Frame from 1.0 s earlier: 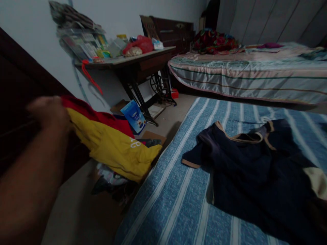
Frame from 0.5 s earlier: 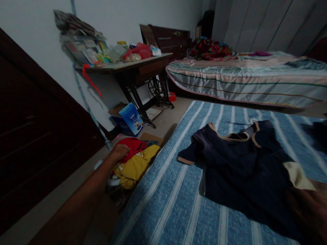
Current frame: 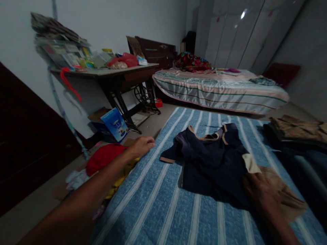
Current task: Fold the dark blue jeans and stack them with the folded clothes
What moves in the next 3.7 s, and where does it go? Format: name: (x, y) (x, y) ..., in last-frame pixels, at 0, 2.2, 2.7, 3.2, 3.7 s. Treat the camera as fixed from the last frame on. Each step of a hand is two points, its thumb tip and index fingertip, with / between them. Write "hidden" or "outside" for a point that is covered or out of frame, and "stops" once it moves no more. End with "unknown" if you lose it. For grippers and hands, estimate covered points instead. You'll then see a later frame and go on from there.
navy T-shirt with tan trim: (217, 163) (219, 138) (218, 140) (234, 158) (219, 176)
left hand: (154, 144)/(154, 145) (200, 111)/(196, 110) (200, 149)/(197, 149) (184, 123)/(181, 125) (174, 169)/(171, 169)
right hand: (245, 178)/(245, 179) (259, 115)/(264, 113) (238, 184)/(239, 165) unknown

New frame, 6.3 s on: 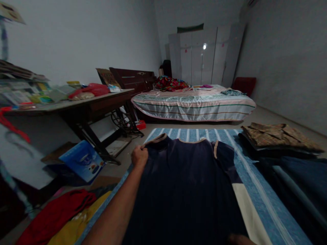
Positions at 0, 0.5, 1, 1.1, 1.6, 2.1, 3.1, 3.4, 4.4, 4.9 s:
navy T-shirt with tan trim: (184, 191) (187, 184) (187, 184) (187, 184) (187, 181) (195, 183) (197, 189) (197, 190) (194, 195) (194, 195)
left hand: (147, 149)/(147, 149) (159, 163)/(161, 159) (162, 158)/(163, 154) (167, 157)/(167, 153) (171, 156)/(168, 151) (172, 156)/(169, 150) (174, 155)/(170, 152) (181, 145)/(178, 143) (182, 142)/(176, 138) (182, 146)/(177, 142)

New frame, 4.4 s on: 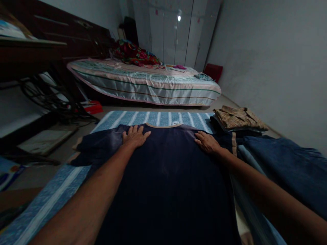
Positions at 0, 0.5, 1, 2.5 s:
left hand: (149, 131)/(142, 127) (149, 137)/(142, 132) (147, 174)/(142, 161) outside
right hand: (195, 140)/(194, 135) (196, 143)/(197, 139) (227, 182)/(223, 176) outside

